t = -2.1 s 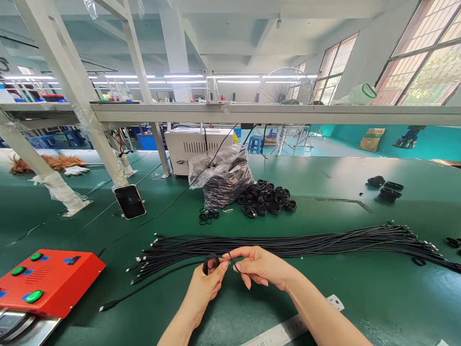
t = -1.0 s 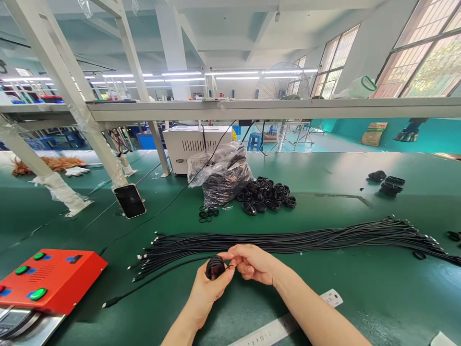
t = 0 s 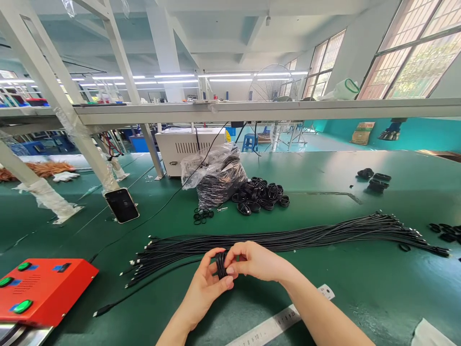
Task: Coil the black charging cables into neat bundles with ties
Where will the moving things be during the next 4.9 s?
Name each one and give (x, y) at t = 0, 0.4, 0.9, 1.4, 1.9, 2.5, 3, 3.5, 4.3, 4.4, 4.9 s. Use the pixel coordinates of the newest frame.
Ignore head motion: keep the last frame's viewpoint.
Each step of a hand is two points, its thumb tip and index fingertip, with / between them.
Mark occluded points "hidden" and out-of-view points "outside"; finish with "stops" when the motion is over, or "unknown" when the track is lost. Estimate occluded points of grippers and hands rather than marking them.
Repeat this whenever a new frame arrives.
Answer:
coiled black charging cable: (221, 266) (222, 266) (225, 269) (222, 268) (220, 265) (218, 263) (221, 267) (220, 266) (216, 270) (215, 268) (214, 273)
left hand: (234, 276)/(224, 246) (236, 281)/(223, 245) (234, 282)/(225, 246) (233, 281)/(223, 245) (232, 278)/(220, 244) (231, 275)/(219, 242) (231, 279)/(222, 246) (229, 278)/(221, 244) (224, 272)/(220, 247) (218, 267)/(217, 246) (215, 272)/(222, 259)
right hand: (230, 270)/(229, 270) (220, 264)/(230, 267) (225, 264)/(237, 264) (221, 261)/(234, 264) (219, 272)/(231, 267) (220, 264)/(231, 269) (216, 260)/(228, 266) (214, 260)/(229, 263) (219, 247)/(223, 262) (222, 253)/(225, 247) (211, 299)/(203, 255)

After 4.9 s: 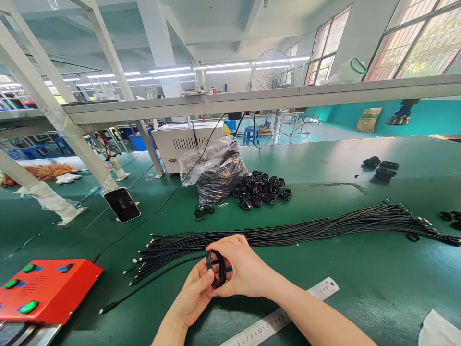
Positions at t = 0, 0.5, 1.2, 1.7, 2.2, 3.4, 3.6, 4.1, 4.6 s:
coiled black charging cable: (216, 268) (212, 260) (212, 256) (210, 254) (216, 255) (221, 261) (219, 260) (222, 261) (223, 258)
left hand: (217, 268)/(224, 254) (211, 253)/(218, 250) (205, 250)/(216, 245) (209, 254)/(212, 243) (215, 259)/(211, 232) (231, 271)/(223, 241) (230, 271)/(220, 240) (232, 271)/(224, 240) (230, 269)/(223, 238)
right hand: (214, 294)/(204, 251) (221, 272)/(219, 253) (219, 262)/(215, 256) (223, 262)/(214, 256) (224, 246)/(223, 247) (219, 255)/(229, 260) (218, 254)/(225, 259) (218, 262)/(231, 262) (219, 262)/(231, 260)

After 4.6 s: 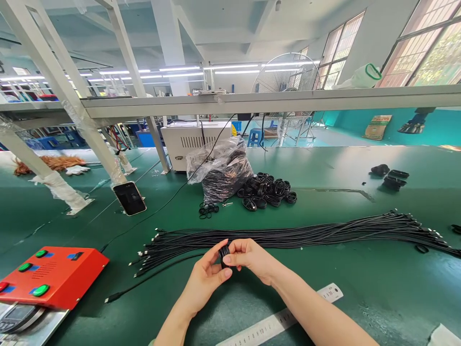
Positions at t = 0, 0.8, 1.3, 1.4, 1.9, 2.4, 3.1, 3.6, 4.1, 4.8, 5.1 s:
coiled black charging cable: (225, 257) (221, 258) (221, 257) (221, 256) (217, 254) (217, 255) (217, 254) (217, 253) (223, 258) stops
left hand: (232, 268)/(227, 237) (231, 271)/(220, 232) (232, 271)/(221, 234) (224, 260)/(221, 233) (217, 249)/(218, 232) (216, 249)/(216, 231) (219, 249)/(217, 232) (219, 250)/(215, 231) (232, 270)/(224, 240) (228, 265)/(221, 240) (231, 269)/(222, 243)
right hand: (222, 260)/(233, 259) (225, 246)/(230, 252) (221, 257)/(228, 259) (220, 254)/(227, 259) (218, 260)/(222, 256) (225, 266)/(217, 251) (224, 265)/(221, 260) (220, 269)/(226, 260) (223, 248)/(229, 254) (223, 246)/(230, 253) (222, 244)/(231, 257)

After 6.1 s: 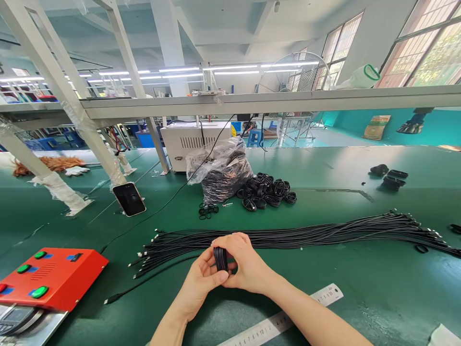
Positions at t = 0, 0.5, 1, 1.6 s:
left hand: (227, 273)/(225, 243) (226, 261)/(214, 234) (228, 266)/(221, 240) (208, 261)/(210, 234)
right hand: (222, 278)/(211, 249) (229, 269)/(222, 236) (226, 258)/(232, 264) (227, 241)/(228, 250)

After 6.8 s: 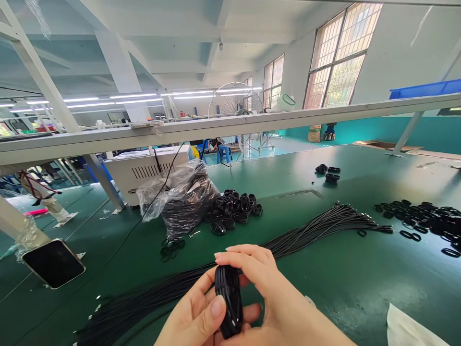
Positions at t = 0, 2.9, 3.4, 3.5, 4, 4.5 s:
coiled black charging cable: (229, 301) (223, 286) (215, 267) (214, 269) (223, 286) (232, 276)
left hand: (231, 292)/(231, 261) (232, 287)/(220, 253) unknown
right hand: outside/(215, 262) (230, 314)/(227, 254) (212, 281)/(202, 257) (212, 279)/(202, 262) (221, 309)/(217, 260) (231, 318)/(222, 242)

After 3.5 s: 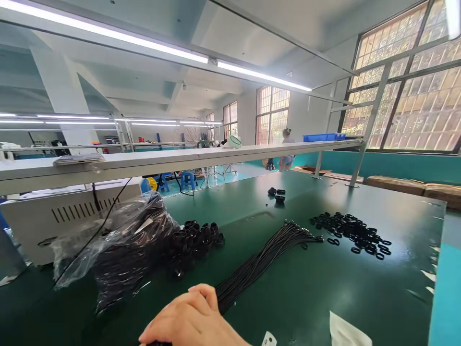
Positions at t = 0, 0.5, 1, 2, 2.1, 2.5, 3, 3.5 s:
coiled black charging cable: (160, 343) outside (185, 345) (172, 342) (174, 344) (178, 345) stops
right hand: outside/(143, 338) outside/(165, 327) outside/(176, 297) (207, 344)/(185, 321) (203, 338)/(182, 338) (202, 339)/outside (196, 342)/outside outside

